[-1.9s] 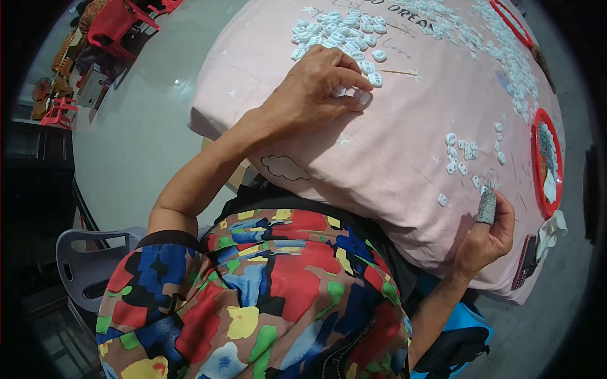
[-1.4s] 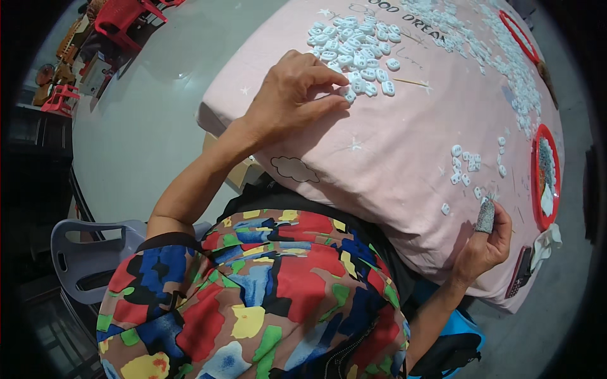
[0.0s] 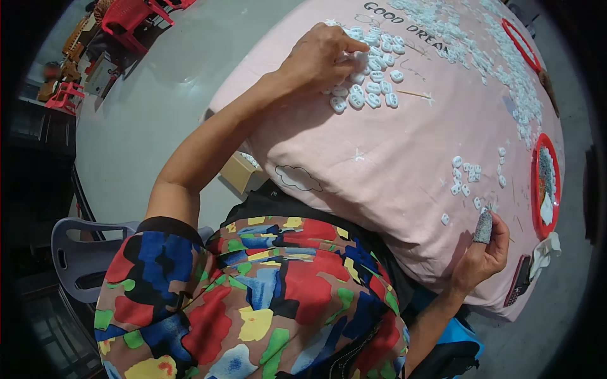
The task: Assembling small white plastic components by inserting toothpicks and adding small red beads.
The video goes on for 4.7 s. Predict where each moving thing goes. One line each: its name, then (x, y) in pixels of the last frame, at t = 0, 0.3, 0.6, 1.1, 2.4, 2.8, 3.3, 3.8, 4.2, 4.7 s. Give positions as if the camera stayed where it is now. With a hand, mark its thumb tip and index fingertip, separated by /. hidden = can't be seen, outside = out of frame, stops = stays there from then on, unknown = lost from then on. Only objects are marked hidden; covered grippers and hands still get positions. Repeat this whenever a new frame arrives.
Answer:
pile of assembled white plastic pieces: (370, 68) (367, 67) (356, 50) (350, 64) (341, 58) (355, 57) (335, 75) (328, 82) (330, 82) (346, 77)
left hand: (355, 62)/(364, 50) (350, 63)/(357, 50) (383, 100)/(389, 80) (324, 57)/(330, 44) (335, 92)/(312, 40) (362, 58)/(354, 22) (366, 38)/(379, 33) (377, 41)/(375, 38) (381, 58)/(385, 49) (367, 51)/(377, 44)
right hand: (486, 221)/(489, 213) (483, 223)/(488, 215) (482, 223)/(488, 215) (482, 222)/(487, 216) (475, 243)/(475, 234) (470, 250)/(472, 244) (470, 250)/(475, 241) (474, 253)/(480, 244) (474, 253)/(480, 240) (474, 247)/(481, 232)

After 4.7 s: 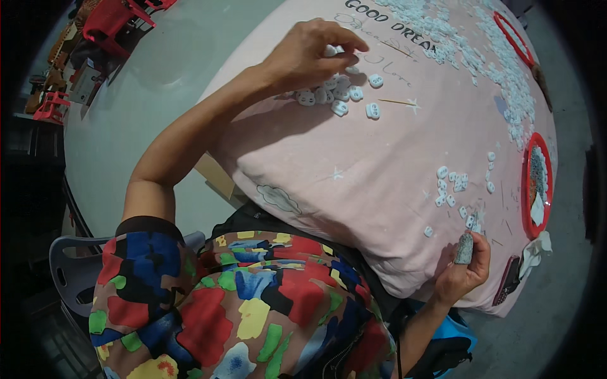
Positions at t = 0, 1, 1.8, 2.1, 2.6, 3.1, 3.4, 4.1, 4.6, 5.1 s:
pile of assembled white plastic pieces: (332, 85) (319, 64) (326, 57) (321, 71) (321, 71) (321, 71) (321, 71) (326, 65) (322, 69) (326, 71)
left hand: (353, 61)/(363, 52) (288, 98)/(292, 78) (326, 107)/(336, 91) (266, 68)/(270, 58) (288, 67)/(291, 56) (268, 102)/(274, 90) (271, 100)/(276, 92) (314, 105)/(322, 63) (287, 60)/(293, 51) (298, 54)/(309, 47)
right hand: (460, 249)/(467, 236) (466, 240)/(472, 230) stops

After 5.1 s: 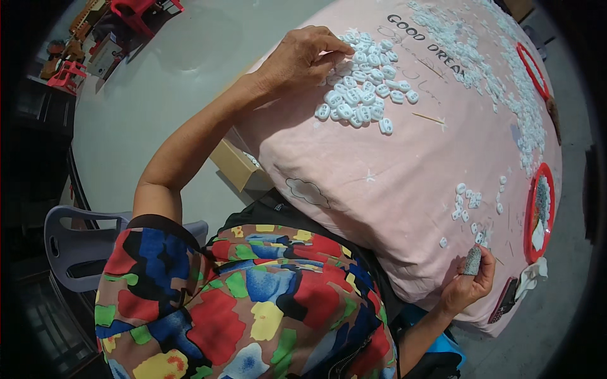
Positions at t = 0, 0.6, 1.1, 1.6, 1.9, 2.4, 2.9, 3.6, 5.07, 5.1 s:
folded white tissue: (538, 235) (538, 235) (538, 235) (538, 235) (538, 230) (545, 232) (502, 224) (489, 238) (483, 243) (484, 242)
pile of assembled white plastic pieces: (365, 80) (368, 60) (376, 61) (348, 71) stops
left hand: (340, 59)/(351, 54) (377, 109)/(384, 106) (380, 86)/(390, 80) (456, 171)/(474, 176) (464, 342)/(479, 342) (487, 204)/(494, 201) (488, 230)/(510, 195) (480, 231)/(483, 224) (468, 244)/(472, 238) (468, 242)/(471, 235)
right hand: (473, 254)/(478, 246) (471, 252)/(475, 247) (472, 255)/(479, 246) (538, 255)/(540, 251) (540, 235)/(540, 233) (540, 241)/(542, 236) (481, 257)/(487, 248) (477, 262)/(491, 250) (466, 261)/(478, 250) (466, 262)/(478, 251)

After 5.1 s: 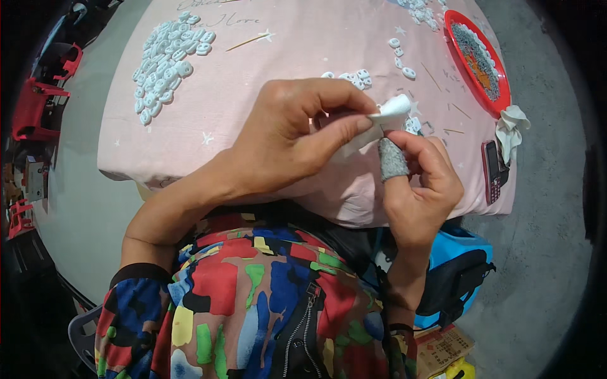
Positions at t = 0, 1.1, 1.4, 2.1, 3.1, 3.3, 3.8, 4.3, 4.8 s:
folded white tissue: (386, 116) (357, 154) (356, 153) (505, 83) (499, 86) stops
thin metal needle: hidden hidden hidden hidden (415, 105) (416, 105) (430, 102) (444, 99) (446, 102)
left hand: (364, 128)/(368, 118) (369, 141)/(376, 135) (370, 142)/(374, 137) (325, 73)/(331, 62) (383, 90)/(389, 71) (385, 73)/(390, 60) (405, 43)/(398, 38) outside (417, 6)/outside
right hand: (393, 154)/(395, 132) (378, 160)/(383, 147) (384, 171)/(383, 155) (515, 93)/(513, 85) (429, 143)/(424, 128) (428, 140)/(424, 123) (428, 132)/(431, 125) (436, 125)/(442, 126) (438, 132)/(444, 129)

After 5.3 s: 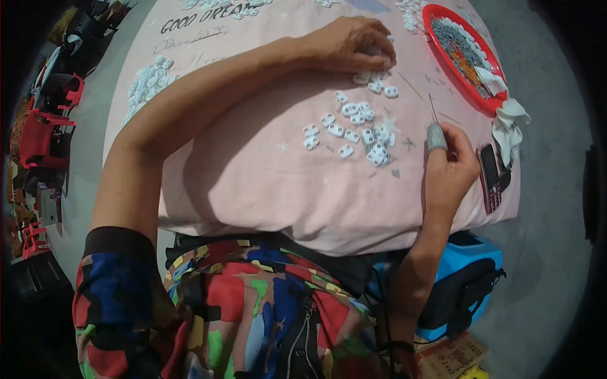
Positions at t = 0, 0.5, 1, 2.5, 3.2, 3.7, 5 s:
thin metal needle: (432, 107) (421, 129) stops
handful of white plastic pieces: (381, 49) (356, 113) (353, 111) (350, 104) stops
small white plastic piece: hidden hidden hidden hidden (333, 152) (335, 148) (316, 129)
left hand: (388, 66)/(391, 55) (372, 87)/(386, 72) (328, 116)/(336, 79) (308, 152)/(310, 146) (321, 154)/(337, 139) (321, 151)/(332, 137) (309, 132)/(321, 122)
right hand: (436, 132)/(439, 127) (440, 151)/(442, 134) (396, 158)/(394, 141) (405, 183)/(394, 160) (378, 165)/(361, 141) (363, 167)/(351, 143) (394, 174)/(384, 152)

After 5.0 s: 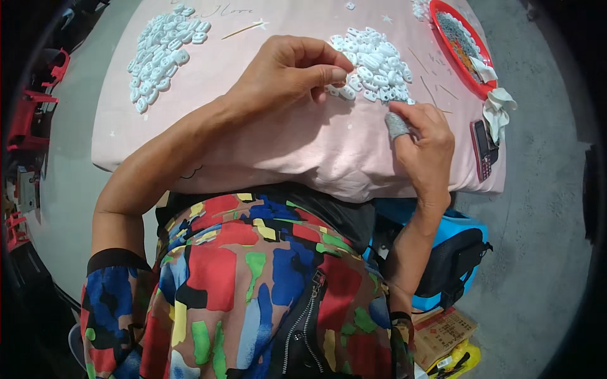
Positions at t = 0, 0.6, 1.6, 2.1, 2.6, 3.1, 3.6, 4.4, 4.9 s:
small white plastic piece: (348, 74) (359, 91) (336, 98) (345, 109) (348, 108) (349, 108) (356, 116) (352, 116) (349, 116)
left hand: (343, 74)/(351, 69) (356, 84)/(359, 86) (331, 98)/(341, 88) (337, 108)/(343, 99) (340, 112)/(346, 102) (344, 108)/(351, 99) (346, 121)/(350, 117) (344, 113)/(352, 110) (342, 117)/(353, 109)
right hand: (407, 127)/(400, 107) (366, 110)/(368, 94) (412, 131)/(409, 120) (370, 116)/(370, 105) (352, 120)/(353, 105) (364, 117)/(361, 103) (361, 123)/(362, 106) (361, 125)/(361, 114) (358, 126)/(359, 114)

